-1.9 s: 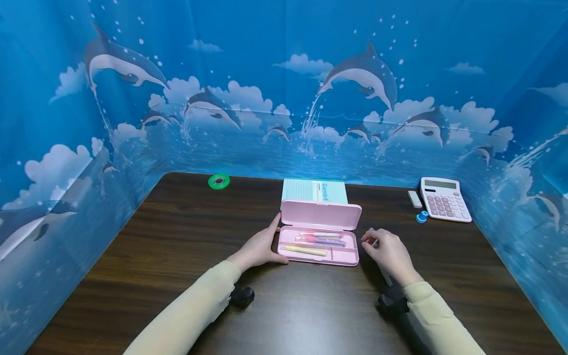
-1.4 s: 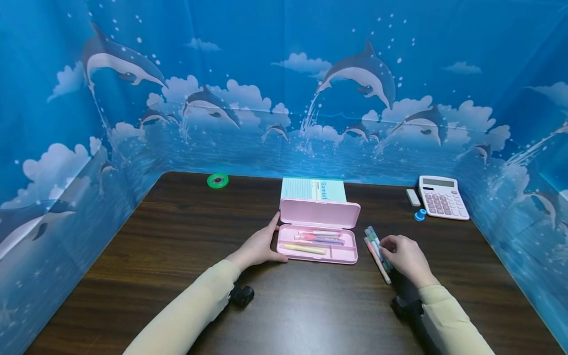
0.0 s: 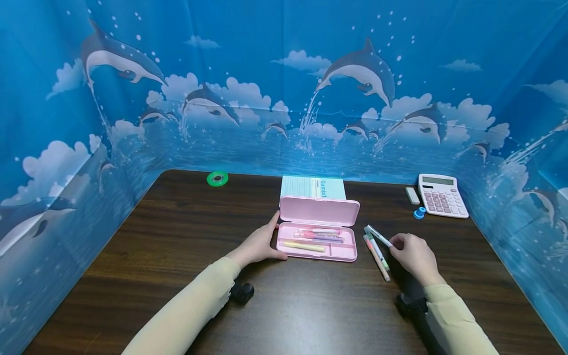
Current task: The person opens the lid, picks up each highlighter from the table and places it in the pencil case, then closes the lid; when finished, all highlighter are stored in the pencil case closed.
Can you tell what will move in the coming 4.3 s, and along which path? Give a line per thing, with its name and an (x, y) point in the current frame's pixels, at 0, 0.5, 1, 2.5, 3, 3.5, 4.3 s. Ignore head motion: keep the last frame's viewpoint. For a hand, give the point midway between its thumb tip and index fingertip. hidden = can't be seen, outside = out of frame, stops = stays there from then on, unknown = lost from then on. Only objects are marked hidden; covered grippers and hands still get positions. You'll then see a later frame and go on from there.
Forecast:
pale blue highlighter: (384, 241) (370, 240) (350, 241) (303, 251) stops
right hand: (385, 249) (371, 246) (352, 247) (308, 245) (335, 244) (368, 245) (378, 253)

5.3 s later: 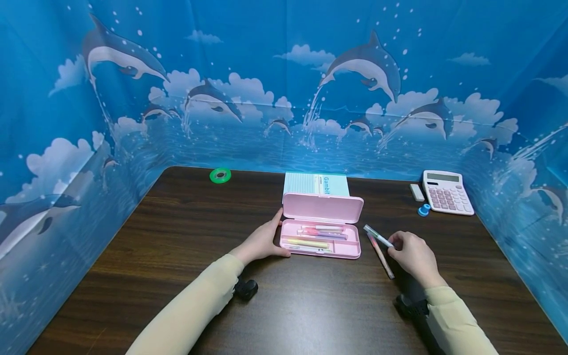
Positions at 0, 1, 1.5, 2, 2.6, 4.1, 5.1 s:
green highlighter: (382, 240) (343, 239) (322, 242) (308, 244) (310, 248) stops
peach-pink highlighter: (381, 255) (381, 255) (381, 255) (381, 255) hidden (380, 251) (344, 242)
right hand: (385, 249) (347, 244) (325, 245) (310, 243) (337, 242) (379, 258) (343, 246)

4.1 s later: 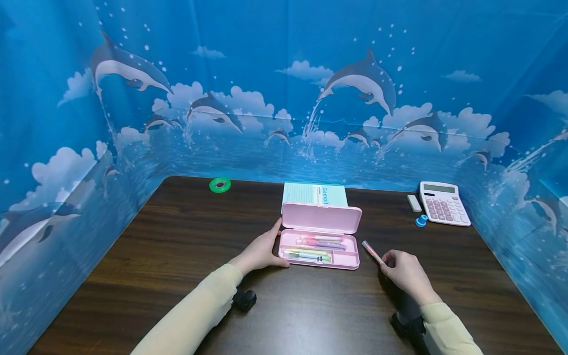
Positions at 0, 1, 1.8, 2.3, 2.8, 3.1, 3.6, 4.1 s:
peach-pink highlighter: (378, 258) (341, 249) (309, 250) stops
right hand: (376, 266) (341, 254) (306, 253) (309, 249) (338, 241) (351, 237) (351, 234) (353, 230)

